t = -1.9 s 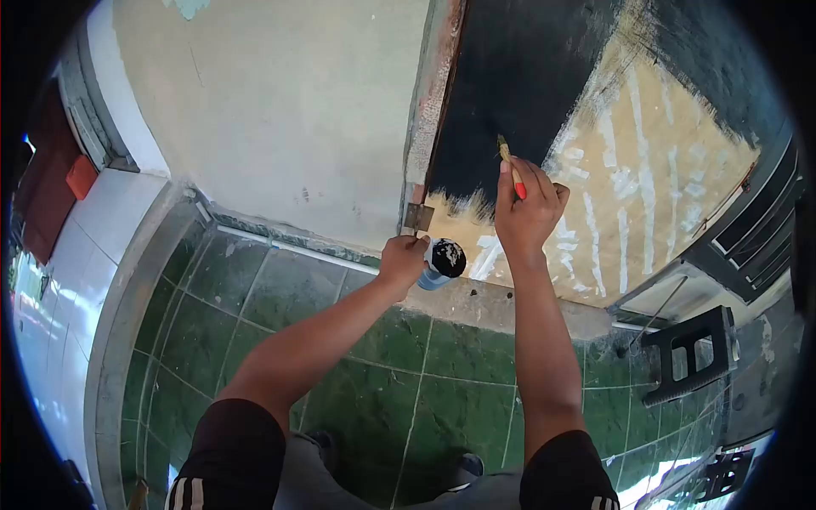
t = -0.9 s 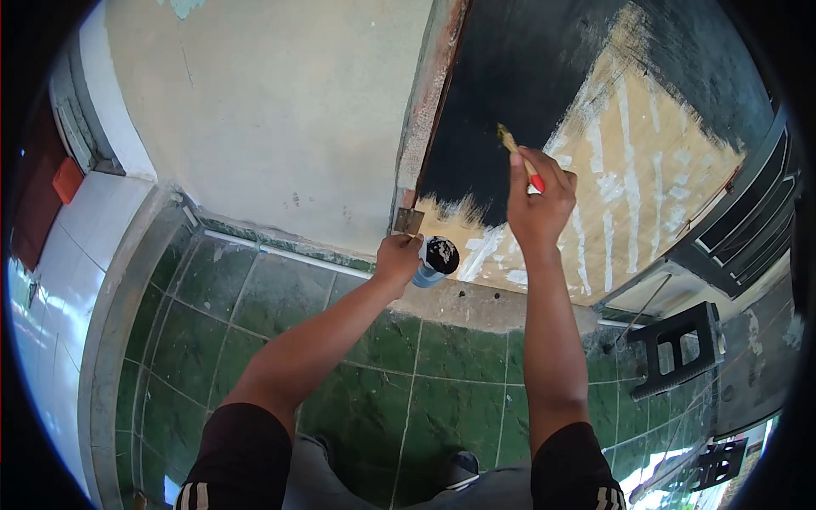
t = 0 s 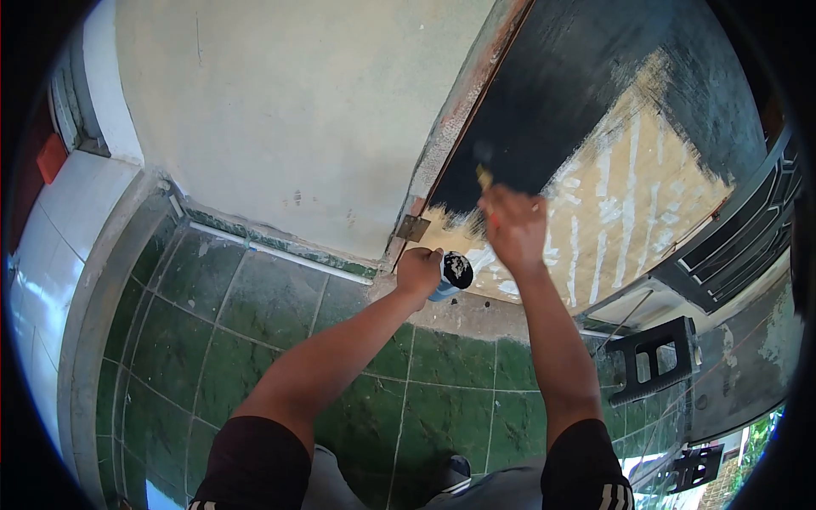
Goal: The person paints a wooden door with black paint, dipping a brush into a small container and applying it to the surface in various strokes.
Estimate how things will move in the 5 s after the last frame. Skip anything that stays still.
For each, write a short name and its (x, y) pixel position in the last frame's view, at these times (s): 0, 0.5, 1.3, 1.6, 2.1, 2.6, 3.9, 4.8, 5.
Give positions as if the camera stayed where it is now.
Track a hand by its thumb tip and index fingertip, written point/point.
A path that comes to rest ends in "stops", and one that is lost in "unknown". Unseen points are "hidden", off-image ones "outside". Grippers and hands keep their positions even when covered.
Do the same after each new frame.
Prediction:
paintbrush with red-tipped wooden handle: (487, 187) (536, 169) (492, 245) (552, 218) (493, 276) (507, 245) (460, 279) (488, 268) (492, 263)
small container of black paint: (451, 274) (447, 281) (441, 285) (439, 286) (441, 287) (442, 290) (448, 289) (446, 280) (446, 281)
right hand: (489, 203)/(489, 194) (536, 188)/(533, 181) (493, 262)/(492, 256) (556, 224)/(556, 213) (492, 287)/(493, 280) (507, 261)/(507, 252) (458, 283)/(466, 287) (500, 256)/(502, 261) (503, 253)/(504, 262)

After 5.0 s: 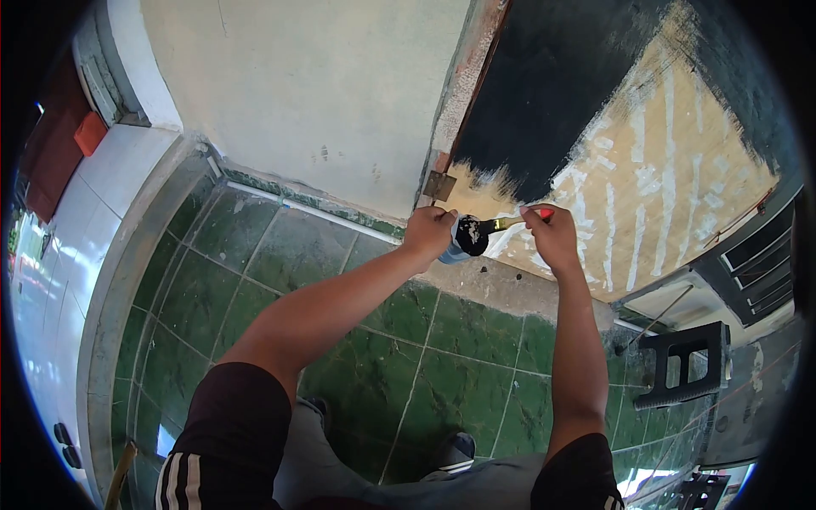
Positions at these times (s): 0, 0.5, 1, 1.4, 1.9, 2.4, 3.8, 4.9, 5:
paintbrush with red-tipped wooden handle: (513, 222) (510, 220) (508, 237) (505, 209) (481, 185) (453, 225) (463, 172) (461, 183) (463, 181)
small container of black paint: (465, 240) (462, 238) (453, 231) (447, 228) (441, 227) (422, 235) (418, 238) stops
left hand: (454, 214)/(450, 225) (451, 211)/(446, 222) (440, 202)/(438, 217) (432, 201)/(433, 214) (424, 202)/(425, 215) (407, 211)/(407, 227) (406, 215)/(402, 230) stops
right hand: (523, 211)/(526, 222) (524, 212)/(526, 216) (521, 247)/(516, 234) (515, 216)/(517, 207) (486, 193)/(487, 182) (458, 237)/(457, 230) (467, 173)/(469, 167) (464, 182)/(468, 180) (465, 179)/(469, 178)

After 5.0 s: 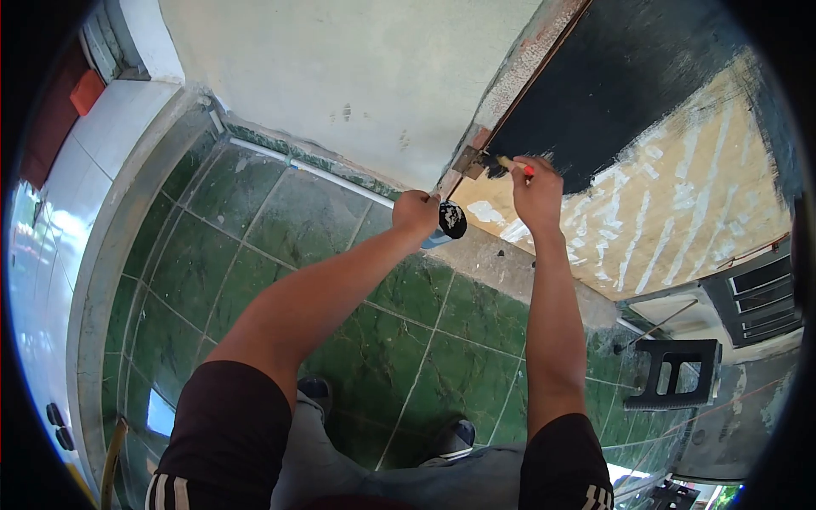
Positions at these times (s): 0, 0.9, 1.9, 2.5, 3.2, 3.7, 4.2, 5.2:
paintbrush with red-tipped wooden handle: (510, 164) (511, 173) (480, 199) (530, 226) (515, 194) (515, 194) (506, 206) (510, 185)
small container of black paint: (447, 224) (453, 226) (434, 234) (443, 248) (467, 216) (460, 222) (466, 204) (456, 211)
left hand: (437, 196)/(431, 209) (443, 197)/(438, 213) (425, 207)/(419, 222) (434, 222)/(432, 234) (453, 199)/(451, 211) (441, 211)/(441, 222) (449, 194)/(449, 202) (441, 200)/(441, 204)
right hand: (513, 163)/(516, 162) (513, 175)/(515, 171) (482, 209)/(487, 203) (549, 222)/(539, 226) (522, 193)/(521, 196) (521, 200)/(518, 200) (511, 212)/(509, 211) (514, 190)/(513, 189)

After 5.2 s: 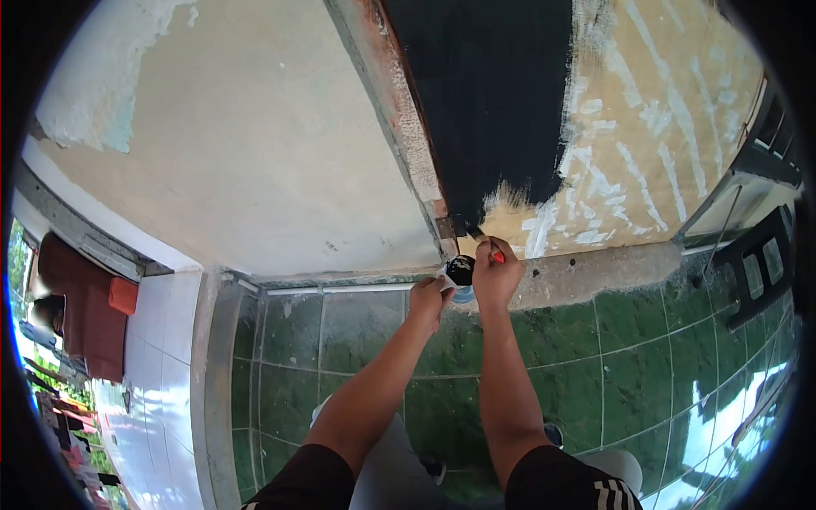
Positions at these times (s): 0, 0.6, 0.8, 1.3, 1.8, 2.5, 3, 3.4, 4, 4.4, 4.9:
paintbrush with red-tipped wooden handle: (482, 238) (482, 247) (487, 240) (476, 237) (467, 252) (471, 242) (464, 238) (470, 242) stops
right hand: (487, 242)/(488, 239) (488, 243)/(489, 245) (492, 239)/(490, 240) (474, 234)/(473, 235) (467, 260)/(468, 252) (473, 245)/(473, 237) (466, 246)/(464, 237) (472, 249)/(471, 242) (471, 242)/(469, 233) (475, 243)/(475, 235) (479, 239)/(479, 233)

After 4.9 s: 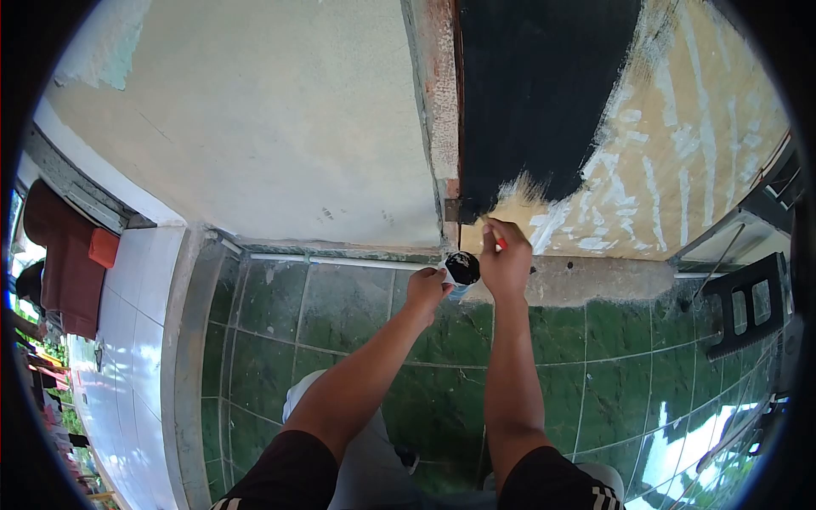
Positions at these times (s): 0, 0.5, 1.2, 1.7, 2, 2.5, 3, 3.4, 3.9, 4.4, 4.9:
paintbrush with red-tipped wooden handle: (488, 224) (493, 239) (491, 239) (478, 253) (483, 250) (503, 229) (506, 228) (497, 232) (489, 234) (487, 239) (481, 242)
right hand: (494, 228)/(494, 221) (496, 249)/(496, 242) (492, 250)/(493, 240) (482, 262)/(483, 254) (484, 259)/(485, 252) (513, 227)/(505, 225) (516, 227)/(509, 225) (503, 229)/(500, 226) (493, 233)/(490, 230) (487, 244)/(490, 238) (482, 249)/(484, 241)

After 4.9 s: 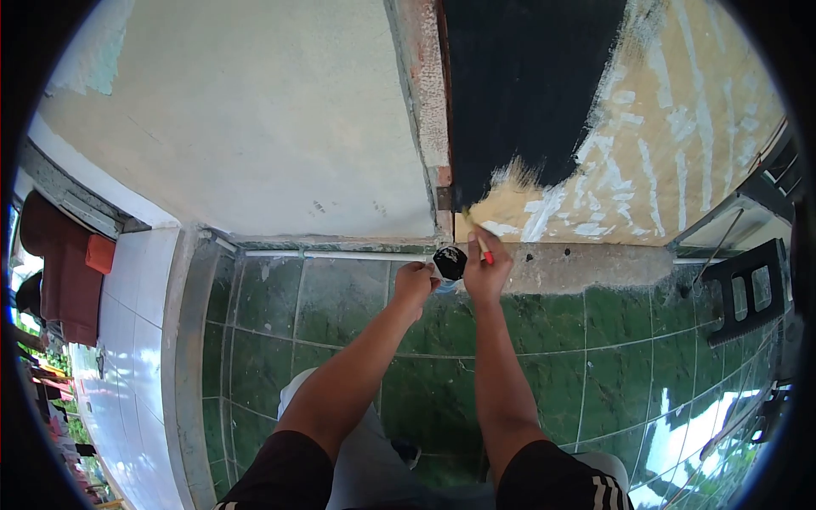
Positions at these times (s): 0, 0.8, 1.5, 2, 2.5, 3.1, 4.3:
paintbrush with red-tipped wooden handle: (474, 229) (468, 234) (479, 213) (482, 220) (486, 224) (488, 223) (574, 198)
small container of black paint: (447, 269) (446, 275) (446, 274) (449, 276) (448, 275) (452, 274) (470, 279)
left hand: (430, 263)/(435, 270) (429, 267)/(433, 275) (428, 267)/(431, 273) (433, 269)/(433, 274) (430, 268)/(432, 274) (432, 267)/(435, 273) (444, 272)/(445, 276)
right hand: (475, 237)/(477, 228) (471, 238)/(472, 230) (480, 219)/(482, 210) (482, 222)/(482, 216) (486, 228)/(487, 219) (488, 225)/(490, 215) (581, 202)/(577, 196)

